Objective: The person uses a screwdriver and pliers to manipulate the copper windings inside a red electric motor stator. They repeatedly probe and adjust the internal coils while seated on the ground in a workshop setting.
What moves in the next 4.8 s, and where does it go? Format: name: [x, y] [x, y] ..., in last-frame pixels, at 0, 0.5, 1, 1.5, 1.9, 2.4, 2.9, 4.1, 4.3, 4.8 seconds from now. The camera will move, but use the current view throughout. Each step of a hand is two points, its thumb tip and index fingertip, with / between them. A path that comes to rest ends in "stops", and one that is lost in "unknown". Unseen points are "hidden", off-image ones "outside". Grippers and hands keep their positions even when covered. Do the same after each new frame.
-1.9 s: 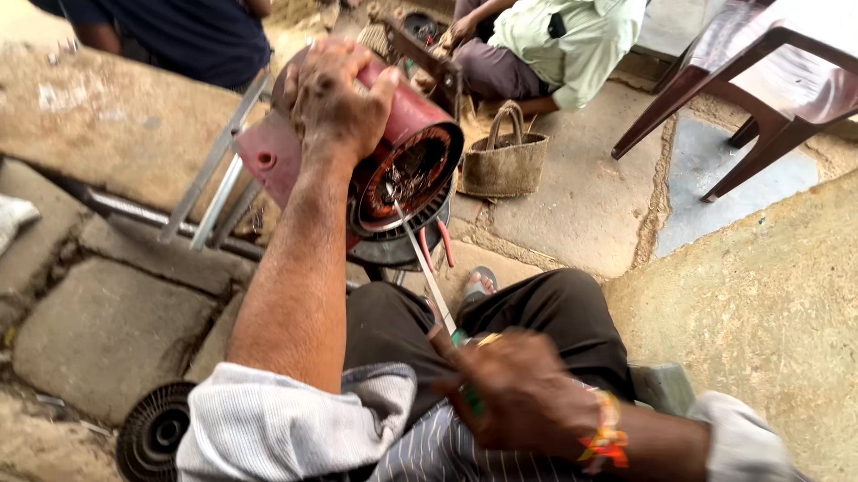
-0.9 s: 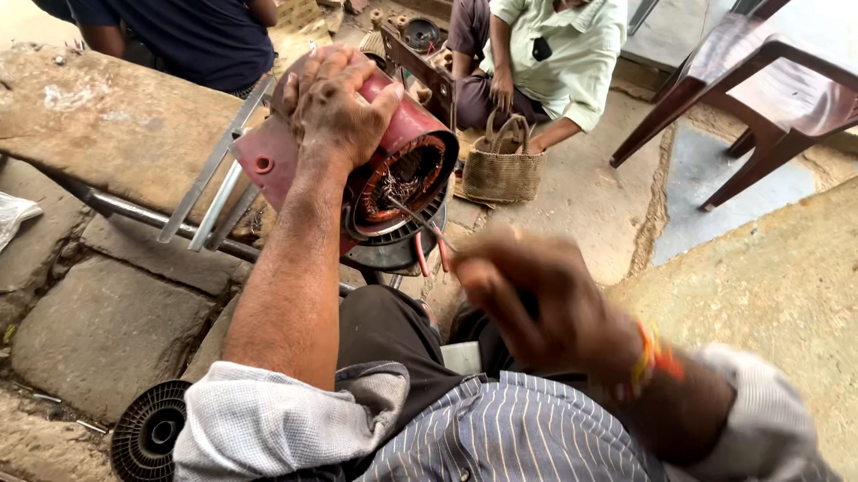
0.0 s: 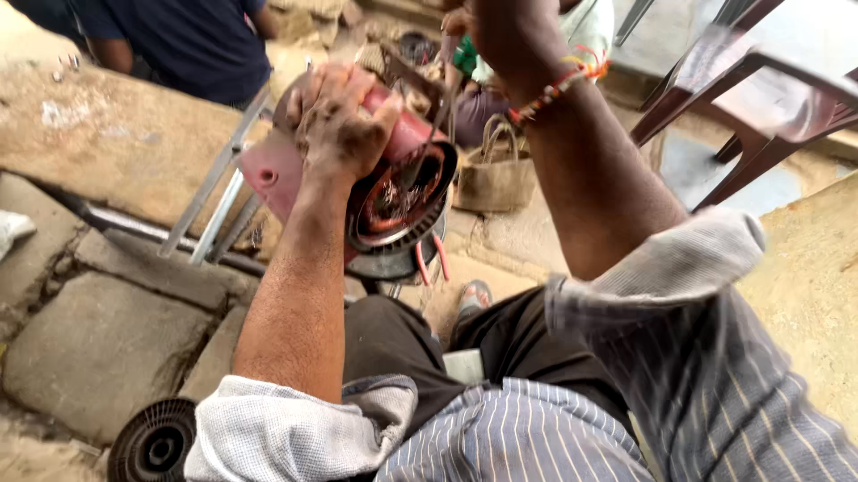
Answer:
green-handled screwdriver: [444, 107] [510, 207] [447, 259] [543, 296] [448, 229] [361, 127] [352, 131] [336, 126] stops
red-handled pliers: [429, 254] [429, 254] [429, 254] [429, 254] [429, 254] [433, 263] [443, 260] [452, 278] [437, 257] [414, 231]
left hand: [394, 106]/[375, 87] [398, 104]/[383, 99] [389, 100]/[368, 82] [486, 235]/[476, 180] [455, 222]/[455, 204] [395, 119]/[390, 80] [443, 129]/[408, 118] [430, 93]/[370, 95] [435, 95]/[389, 103] [434, 96]/[399, 103]
right hand: outside [625, 164]/[567, 186] [457, 310]/[465, 282] [562, 306]/[565, 278] [508, 259]/[509, 224] [417, 278]/[436, 232] [441, 274]/[450, 263] [480, 323]/[446, 281] [464, 294]/[431, 257] [408, 251]/[422, 248]

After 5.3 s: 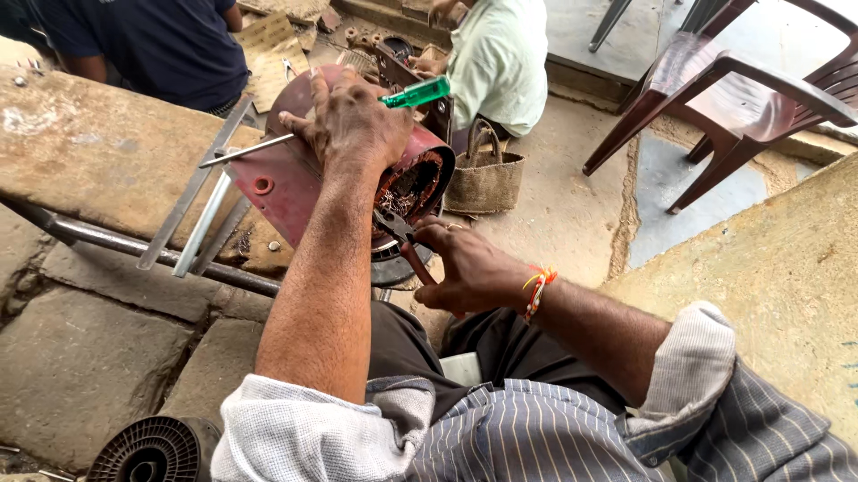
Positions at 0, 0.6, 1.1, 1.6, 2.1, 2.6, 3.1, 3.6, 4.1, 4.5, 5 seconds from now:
green-handled screwdriver: [327, 125] [329, 122] [327, 118] [329, 111] [330, 111] [332, 113] [331, 108] [329, 114] [328, 117] [330, 110] [459, 245]
red-handled pliers: [412, 245] [421, 230] [430, 221] [423, 226] [428, 212] [410, 221] [425, 198] [407, 214] [421, 215] [434, 222] [522, 307]
left hand: [418, 98]/[385, 108] [426, 91]/[387, 117] [419, 89]/[387, 103] [419, 91]/[383, 94] [427, 86]/[393, 91] [430, 83]/[390, 91] [429, 80]/[387, 92] [429, 84]/[387, 95] [418, 85]/[353, 72] [421, 84]/[378, 102] [546, 240]/[527, 229]
right hand: [418, 285]/[411, 226] [432, 272]/[427, 233] [455, 238]/[449, 252] [446, 264]/[444, 247] [445, 236]/[440, 249] [422, 257]/[419, 228] [436, 219]/[420, 215] [422, 250]/[412, 229] [420, 240]/[413, 249] [454, 241]/[431, 254] [512, 329]/[514, 337]

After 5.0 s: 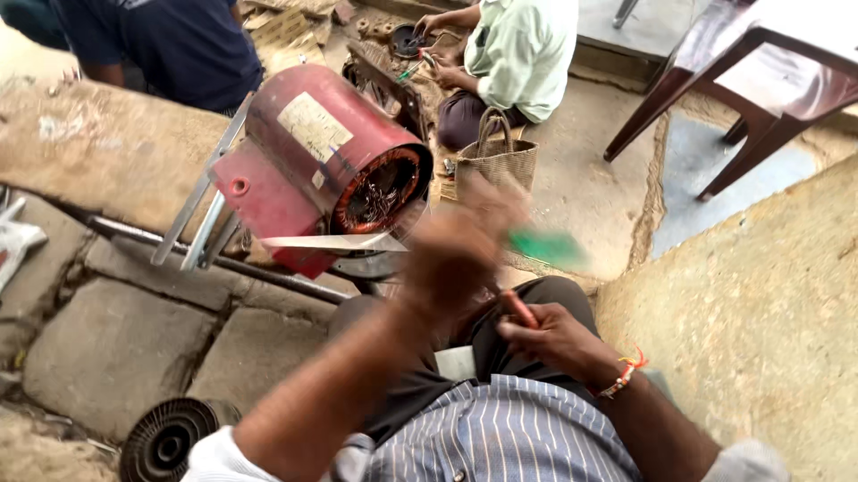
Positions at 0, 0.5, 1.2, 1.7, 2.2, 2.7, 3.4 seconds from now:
green-handled screwdriver: [429, 244] [501, 259] [496, 241] [492, 238] [508, 236] [504, 236] [503, 243]
red-handled pliers: [512, 304] [557, 305] [534, 308] [514, 301] [525, 320] [531, 317] [727, 311]
left hand: [516, 237]/[499, 226] [579, 302]/[545, 286] [564, 264]/[538, 251] [559, 274]/[561, 253] [567, 262]/[585, 245] [573, 254]/[561, 251] [582, 266]/[549, 268]
right hand: [505, 326]/[509, 334] [530, 319]/[541, 333] [511, 318]/[528, 331] [503, 325]/[527, 332] [503, 327]/[511, 325] [510, 327]/[539, 332] [619, 306]/[640, 298]

